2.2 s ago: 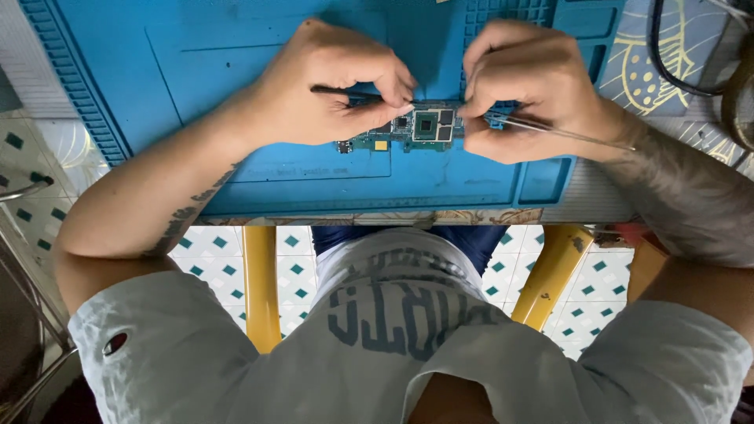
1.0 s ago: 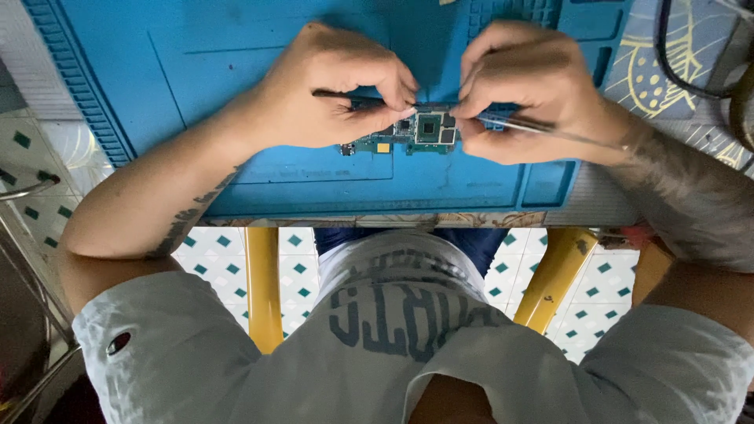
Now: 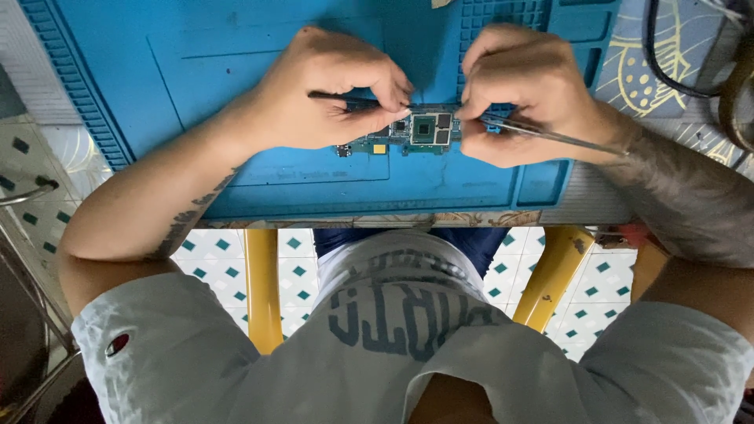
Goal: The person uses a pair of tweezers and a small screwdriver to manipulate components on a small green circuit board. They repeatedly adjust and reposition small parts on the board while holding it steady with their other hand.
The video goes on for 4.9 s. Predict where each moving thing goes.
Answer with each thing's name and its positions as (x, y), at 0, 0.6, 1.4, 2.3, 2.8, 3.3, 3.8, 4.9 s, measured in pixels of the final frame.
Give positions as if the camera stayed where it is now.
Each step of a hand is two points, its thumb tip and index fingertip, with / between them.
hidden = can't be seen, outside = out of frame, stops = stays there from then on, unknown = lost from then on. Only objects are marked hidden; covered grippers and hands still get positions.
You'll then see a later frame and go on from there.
silver metal tweezers: (547, 135) (540, 130) (546, 135) (535, 130) (549, 129) (557, 114) (555, 119) (562, 114)
small black-handled screwdriver: (357, 100) (356, 101) (357, 102) (361, 96) (362, 98) (359, 98) (375, 130) (380, 151)
left hand: (409, 117)/(390, 107) (408, 119)/(387, 109) (409, 119)/(390, 109) (412, 113)/(391, 105) (412, 113)/(388, 106) (410, 113)/(393, 107) (424, 129)/(424, 134) (435, 140)/(432, 150)
right hand: (455, 113)/(471, 118) (449, 112)/(462, 111) (455, 114)/(468, 116) (446, 111)/(462, 113) (458, 111)/(470, 114) (466, 103)/(475, 102) (456, 124)/(487, 108) (480, 115)/(500, 100)

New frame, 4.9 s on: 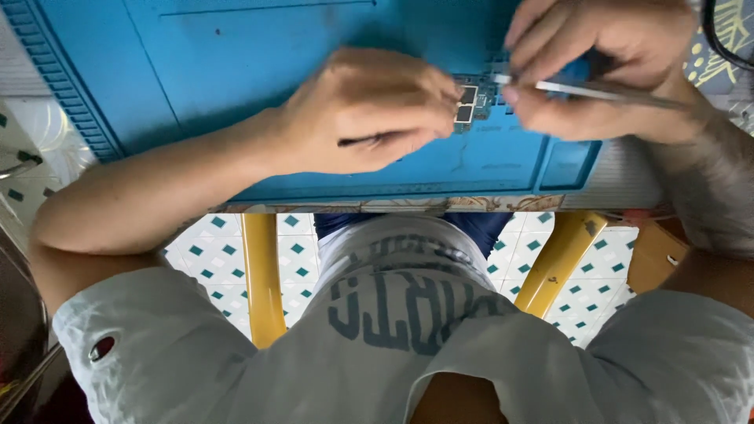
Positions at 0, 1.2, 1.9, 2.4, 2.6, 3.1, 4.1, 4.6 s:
silver metal tweezers: (595, 94) (551, 157) stops
small black-handled screwdriver: (384, 137) (381, 163) (383, 154) stops
left hand: (448, 125)/(443, 136) (430, 147)/(433, 141) (429, 140)/(436, 137) stops
right hand: (497, 94)/(522, 77) (478, 137)/(517, 140) (483, 145)/(503, 144) (471, 153)/(505, 150) (469, 153)/(506, 148) (470, 142)/(507, 146) (474, 127)/(516, 144) (470, 133)/(511, 143)

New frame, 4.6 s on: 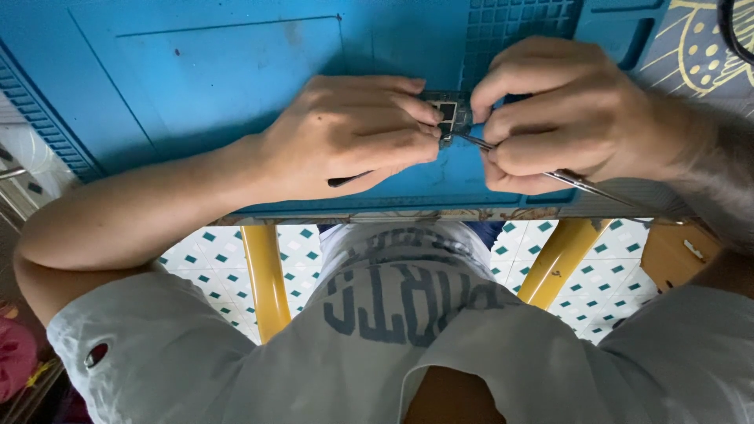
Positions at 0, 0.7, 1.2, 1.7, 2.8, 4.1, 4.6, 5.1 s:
silver metal tweezers: (569, 179) (568, 176) (569, 173) (569, 172) (569, 171) (563, 157) (576, 159) (580, 156)
small black-handled screwdriver: (375, 171) (375, 169) (375, 168) (376, 168) (376, 167) (373, 161) (377, 158) (379, 156)
right hand: (473, 146)/(521, 159) (475, 143)/(519, 154) (475, 142)/(524, 156) (483, 132)/(528, 153) (471, 154)/(512, 155) (475, 161)/(512, 152) (474, 142)/(529, 147) (478, 155)/(531, 149)

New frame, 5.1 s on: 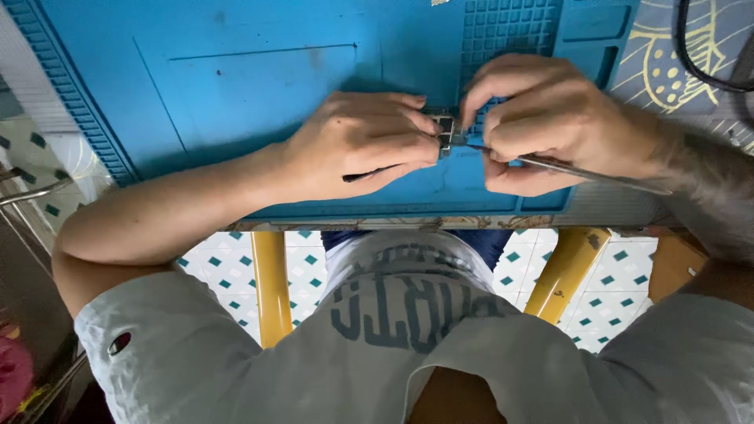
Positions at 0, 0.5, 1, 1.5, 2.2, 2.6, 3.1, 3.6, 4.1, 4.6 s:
silver metal tweezers: (561, 168) (560, 165) (560, 167) (558, 168) (565, 164) (561, 161) (561, 158) (566, 156) stops
right hand: (472, 169)/(518, 163) (471, 154)/(519, 161) (472, 149)/(517, 158) (470, 157)/(511, 162) (474, 156)/(523, 158) (471, 161)/(507, 157) (470, 161)/(506, 157) (472, 158)/(513, 157) (474, 155)/(519, 152) (477, 147)/(521, 149)

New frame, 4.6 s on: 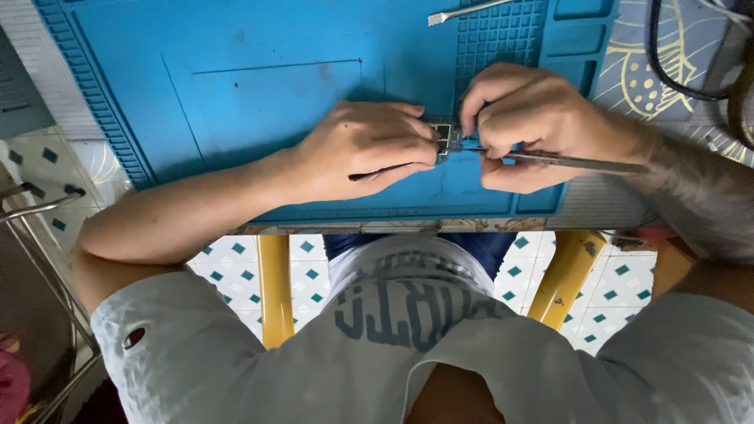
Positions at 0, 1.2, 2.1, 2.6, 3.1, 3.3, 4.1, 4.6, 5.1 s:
right hand: (471, 156)/(512, 158) (465, 165)/(497, 158) (470, 159)/(506, 154) (471, 159)/(509, 156) (467, 162)/(502, 157) (466, 169)/(502, 160) (469, 161)/(505, 156) (467, 166)/(503, 157) (466, 168)/(500, 159)

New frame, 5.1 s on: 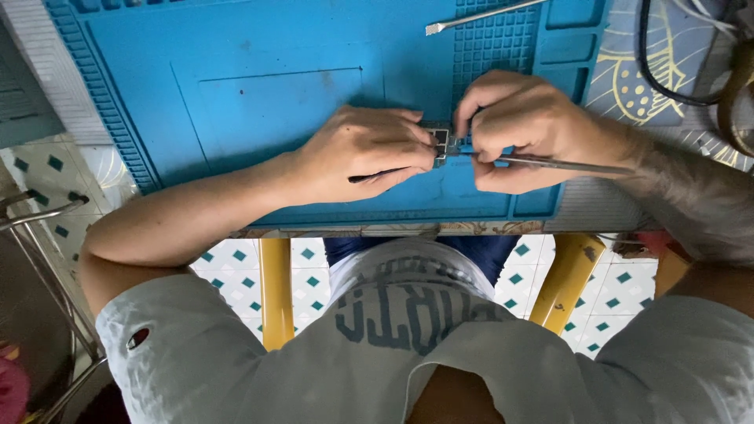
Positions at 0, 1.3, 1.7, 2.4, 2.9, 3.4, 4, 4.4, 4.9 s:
right hand: (462, 174)/(495, 166) (465, 165)/(499, 159) (463, 170)/(496, 159) (465, 165)/(497, 159) (463, 157)/(497, 157) stops

